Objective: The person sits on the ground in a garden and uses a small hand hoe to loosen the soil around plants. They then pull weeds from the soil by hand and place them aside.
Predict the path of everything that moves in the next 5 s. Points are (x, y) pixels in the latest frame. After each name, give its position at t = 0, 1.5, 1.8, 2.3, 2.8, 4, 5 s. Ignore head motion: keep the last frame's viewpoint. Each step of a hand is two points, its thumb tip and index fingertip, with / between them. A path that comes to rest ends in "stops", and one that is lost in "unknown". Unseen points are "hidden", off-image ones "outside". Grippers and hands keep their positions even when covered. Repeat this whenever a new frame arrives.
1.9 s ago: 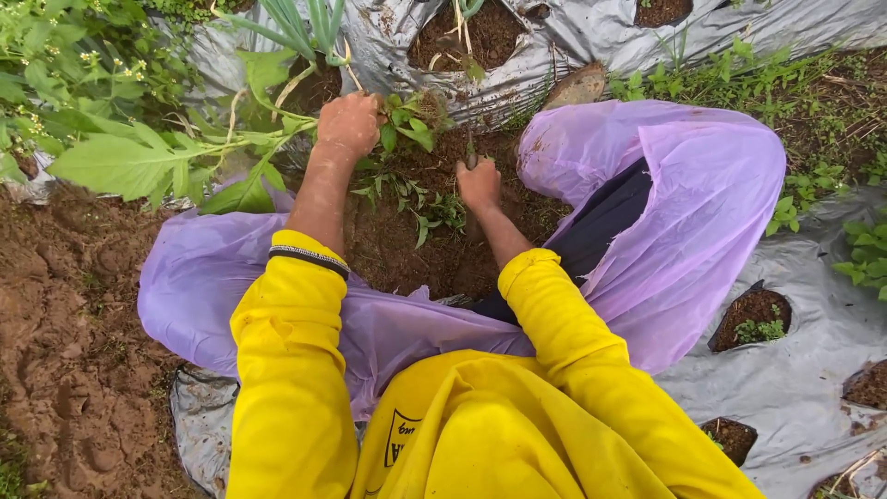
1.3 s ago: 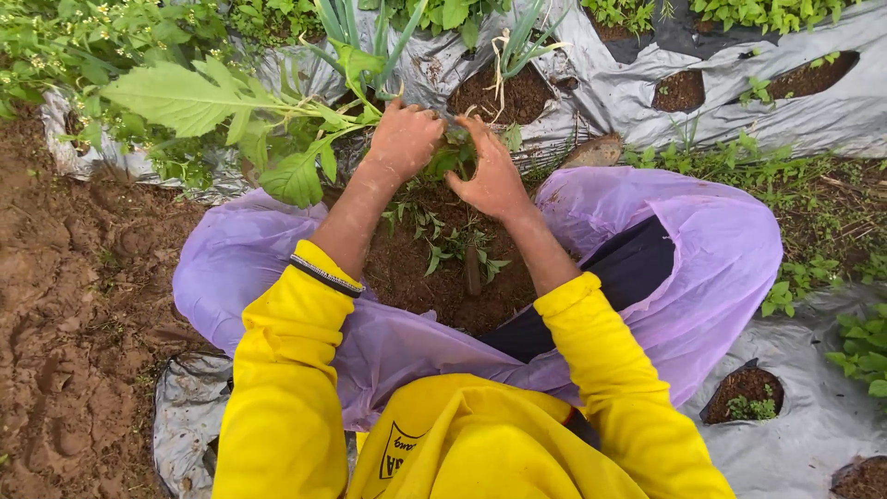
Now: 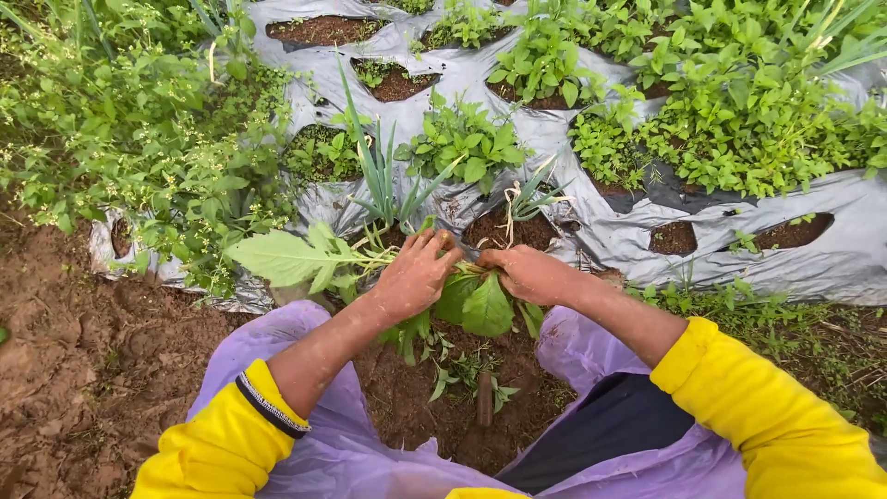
bunch of large broad-leaved weeds: (395, 274) (413, 283) (460, 295) (457, 286) (462, 287) (472, 295) (412, 341)
left hand: (450, 268)/(456, 259) (444, 273)/(456, 265) (446, 268)/(454, 261) (476, 274)/(451, 251) (475, 270)/(453, 256) (484, 279)/(481, 266) (340, 252)/(330, 229)
right hand: (498, 276)/(477, 262) (496, 278)/(481, 270) (494, 276)/(479, 268) (494, 276)/(477, 263) (489, 277)/(473, 269) (489, 282)/(466, 256) (406, 287)/(399, 292)

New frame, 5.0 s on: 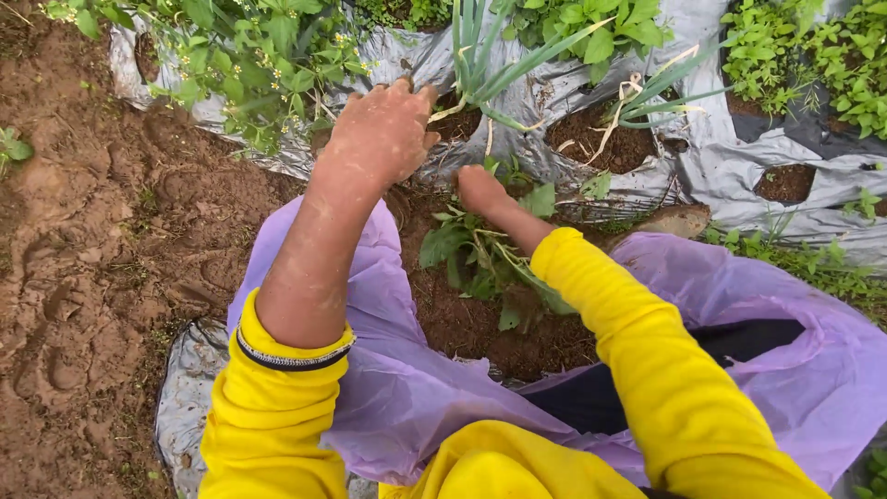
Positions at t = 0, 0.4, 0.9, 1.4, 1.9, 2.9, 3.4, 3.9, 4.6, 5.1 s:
small green weed sprig: (385, 134) (385, 134) (414, 117) (447, 134) (492, 182) (500, 172) stops
left hand: (434, 138)/(425, 104) (427, 145)/(427, 118) (427, 141)/(424, 110) (427, 139)/(426, 107) (437, 140)/(430, 97) (412, 140)/(409, 101) (411, 148)/(402, 119) (431, 144)/(421, 114) (414, 158)/(403, 123) (418, 148)/(417, 109)
right hand: (471, 187)/(461, 192) (423, 145)/(431, 114) (407, 138)/(409, 118) (428, 151)/(431, 136) (469, 178)/(470, 173) (418, 163)/(421, 164) (395, 132)/(402, 125) (412, 125)/(431, 114) (405, 129)/(408, 124) (426, 151)/(432, 155)

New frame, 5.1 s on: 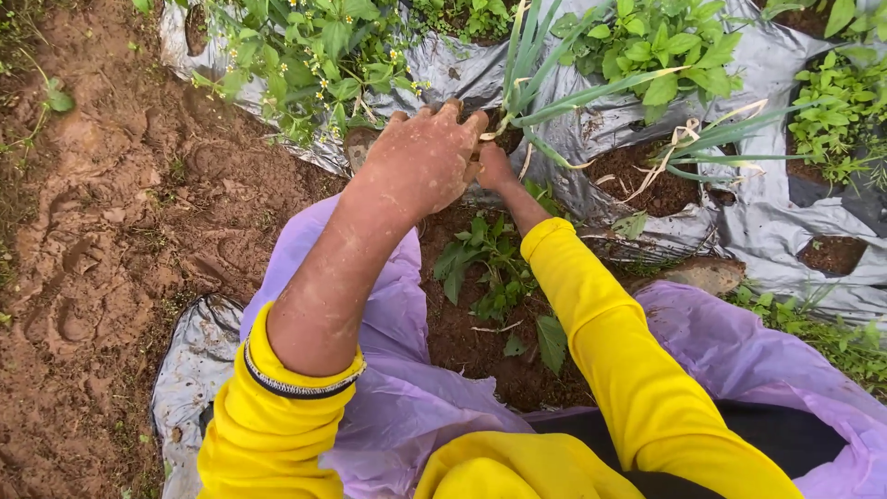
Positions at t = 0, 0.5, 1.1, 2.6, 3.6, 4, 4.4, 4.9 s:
left hand: (471, 168)/(476, 125) (452, 159)/(451, 116) (438, 164)/(435, 121) (628, 289)/(664, 245) (638, 277)/(666, 272) (670, 300)/(685, 287) (716, 323)/(718, 309) (684, 309)/(706, 286)
right hand: (467, 157)/(471, 162) (459, 151)/(459, 144) (458, 121)/(457, 117) (650, 297)/(636, 274) (673, 276)/(678, 240) (662, 290)/(687, 215) (658, 304)/(749, 193) (661, 304)/(759, 189)

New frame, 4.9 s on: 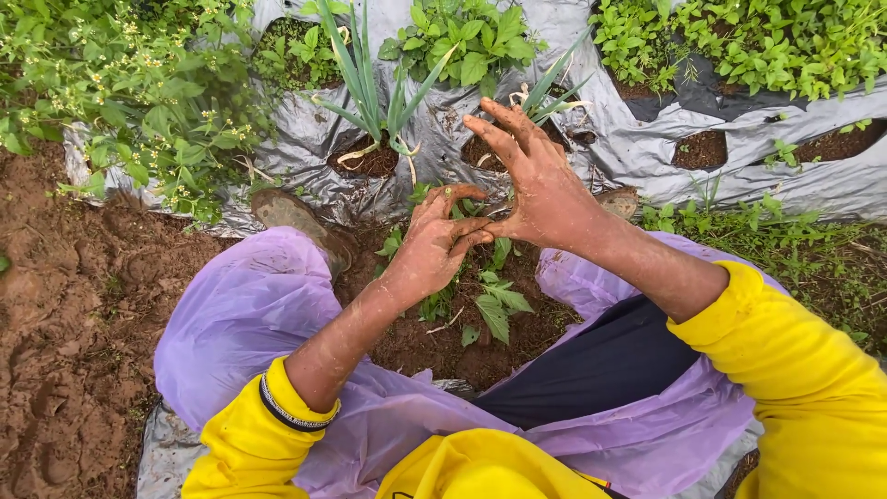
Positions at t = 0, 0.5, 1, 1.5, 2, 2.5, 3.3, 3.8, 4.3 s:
left hand: (490, 228)/(501, 204) (486, 235)/(487, 211) (413, 184)/(471, 202) (418, 186)/(485, 199) (403, 182)/(484, 200) (390, 176)/(478, 200) (381, 174)/(456, 168) (385, 181)/(454, 176) (365, 174)/(432, 159)
right hand: (470, 231)/(460, 114) (497, 183)/(501, 174) (466, 217)/(476, 217) (447, 253)/(426, 235) (463, 249)/(439, 238) (474, 233)/(456, 229) (483, 178)/(477, 168) (471, 240)/(453, 240) (478, 203)/(467, 202)

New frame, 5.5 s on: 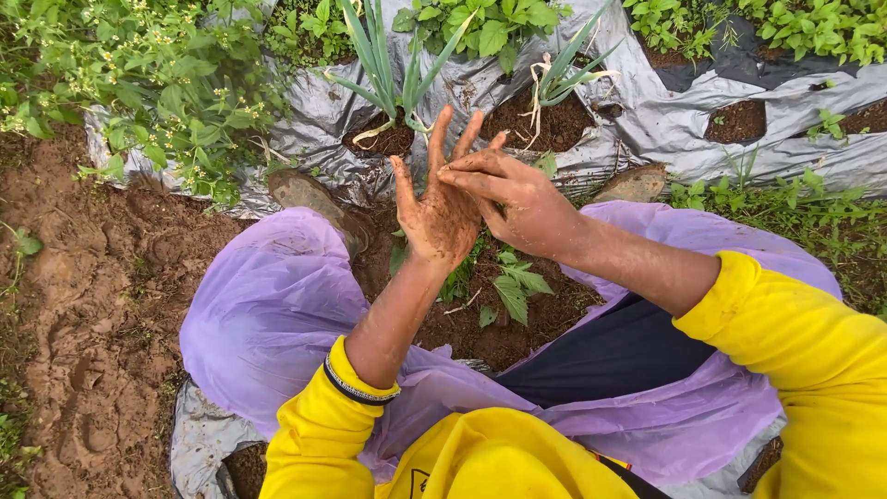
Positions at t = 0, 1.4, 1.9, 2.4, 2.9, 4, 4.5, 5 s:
left hand: (391, 158)/(448, 108) (385, 167)/(426, 112) (367, 168)/(400, 110) (361, 161)/(393, 99) (373, 166)/(410, 112) (421, 172)/(432, 105) (484, 154)/(445, 94) (494, 167)/(474, 78)
right hand: (470, 189)/(442, 179) (459, 200)/(429, 181) (462, 226)/(419, 205) (465, 232)/(433, 222) (470, 221)/(426, 200) (471, 208)/(461, 193) (476, 208)/(461, 179) (499, 186)/(483, 170)

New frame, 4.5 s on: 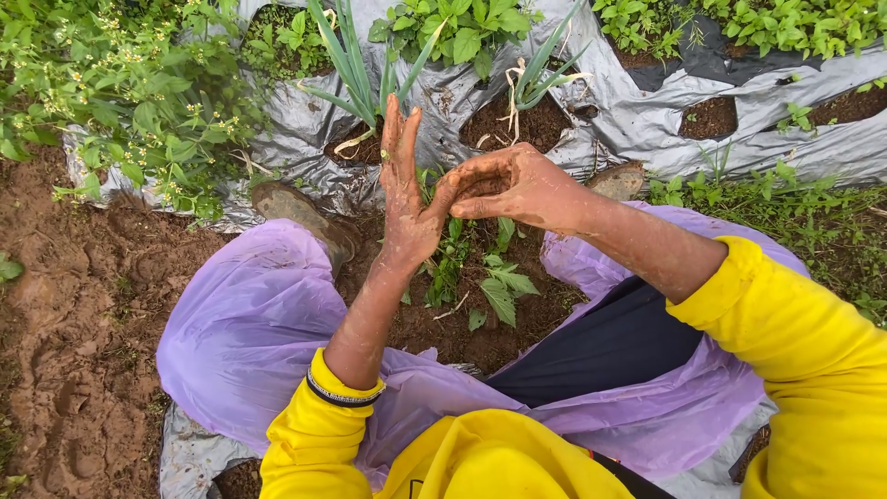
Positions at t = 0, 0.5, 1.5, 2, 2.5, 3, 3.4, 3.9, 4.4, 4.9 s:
left hand: (455, 163)/(412, 105) (465, 175)/(439, 89) (472, 191)/(453, 114) (461, 206)/(452, 121) (468, 198)/(439, 107) (475, 287)/(487, 234) (489, 319)/(493, 241) (450, 280)/(469, 215) (390, 192)/(393, 141) (384, 200)/(384, 148)
right hand: (449, 216)/(434, 188) (470, 193)/(454, 178) (454, 212)/(450, 196) (457, 205)/(454, 203) (458, 212)/(450, 196) (456, 213)/(437, 197) (444, 255)/(430, 240) (460, 202)/(450, 194) (490, 186)/(490, 190) (486, 241)/(489, 242)

